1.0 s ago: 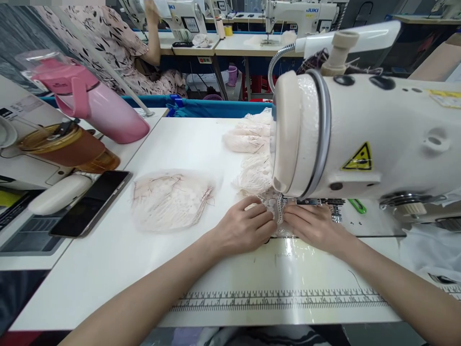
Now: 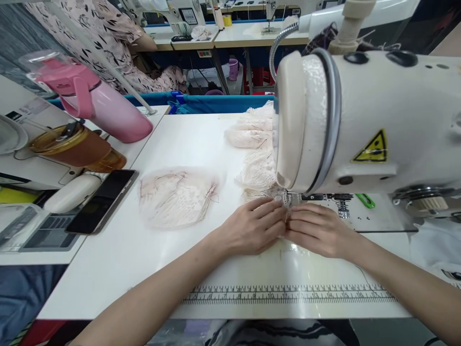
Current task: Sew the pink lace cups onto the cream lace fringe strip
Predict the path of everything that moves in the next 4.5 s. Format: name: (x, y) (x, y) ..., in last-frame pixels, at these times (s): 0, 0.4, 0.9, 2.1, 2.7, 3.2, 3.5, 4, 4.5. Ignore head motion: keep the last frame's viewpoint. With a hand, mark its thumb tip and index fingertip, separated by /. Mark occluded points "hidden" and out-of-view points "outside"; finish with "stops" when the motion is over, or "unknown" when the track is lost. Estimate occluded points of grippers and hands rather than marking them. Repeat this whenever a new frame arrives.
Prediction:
pink lace cup: (274, 202) (274, 206) (274, 207) (272, 198) (268, 195) (266, 192) (264, 188) (263, 185) (262, 185)
left hand: (282, 229)/(283, 226) (274, 225)/(286, 204) (278, 226)/(286, 204) (285, 222)/(289, 217) (276, 211)/(280, 211) (278, 213)/(285, 202) stops
right hand: (291, 232)/(287, 236) (288, 234)/(283, 235) (295, 225)/(287, 229) (302, 216)/(291, 217) (300, 215)/(283, 214) (300, 211)/(285, 207) (302, 209)/(287, 209) (306, 208)/(293, 202) (298, 216)/(289, 202)

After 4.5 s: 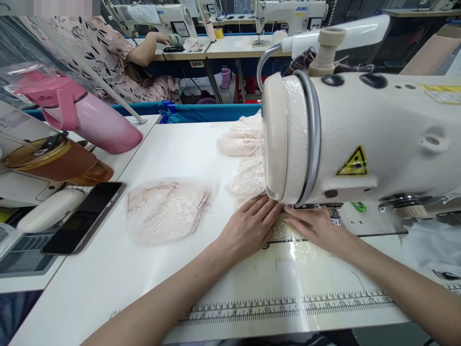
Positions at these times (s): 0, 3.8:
pink lace cup: (169, 210) (283, 249)
left hand: (274, 222)/(281, 209) (279, 208)/(275, 211)
right hand: (292, 224)/(283, 209) (307, 203)/(307, 211)

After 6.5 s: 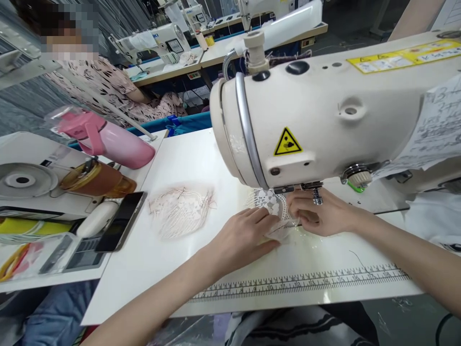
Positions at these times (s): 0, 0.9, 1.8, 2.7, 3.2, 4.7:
pink lace cup: (272, 213) (269, 213) (265, 208) (265, 204) (264, 200) (258, 193)
left hand: (275, 233)/(277, 225) (269, 227)/(281, 220) (268, 224)/(275, 220) (261, 219)/(272, 208) (269, 220)/(279, 200) (266, 212)/(273, 210)
right hand: (304, 214)/(300, 219) (291, 220)/(282, 217) (286, 218)/(276, 222) (289, 209)/(277, 213) unknown

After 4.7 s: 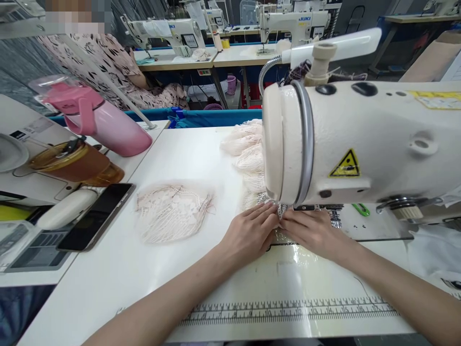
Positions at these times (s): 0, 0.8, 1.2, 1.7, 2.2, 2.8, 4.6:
pink lace cup: (265, 204) (263, 202) (262, 202) (264, 204) (262, 200) (262, 196) (263, 193)
left hand: (272, 226)/(279, 224) (276, 227)/(281, 213) (281, 226)/(283, 213) (280, 230)/(289, 222) (271, 226)/(279, 223) (275, 226)/(282, 215) (278, 226)/(284, 212)

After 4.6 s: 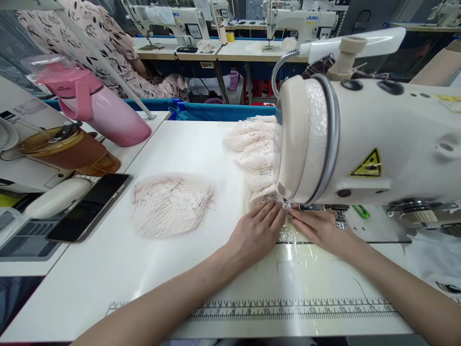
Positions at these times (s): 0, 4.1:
pink lace cup: (173, 205) (279, 236)
right hand: (299, 223)/(288, 210) (310, 220)/(290, 214)

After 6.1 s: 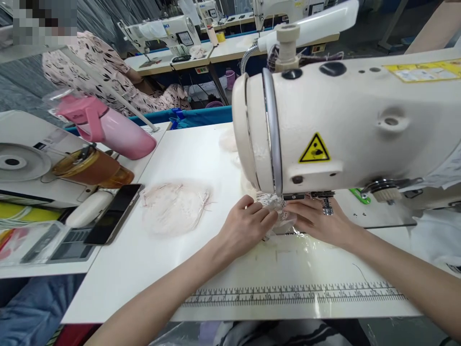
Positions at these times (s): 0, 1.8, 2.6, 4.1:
cream lace strip with attached cups: (229, 142) (232, 142) (236, 141) (240, 140)
pink lace cup: (247, 185) (247, 179) (249, 177) (249, 173)
pink lace cup: (274, 216) (274, 212) (266, 205) (266, 198)
left hand: (266, 212)/(272, 217) (270, 220)/(284, 204) (264, 214)/(277, 205) (275, 220)/(281, 203)

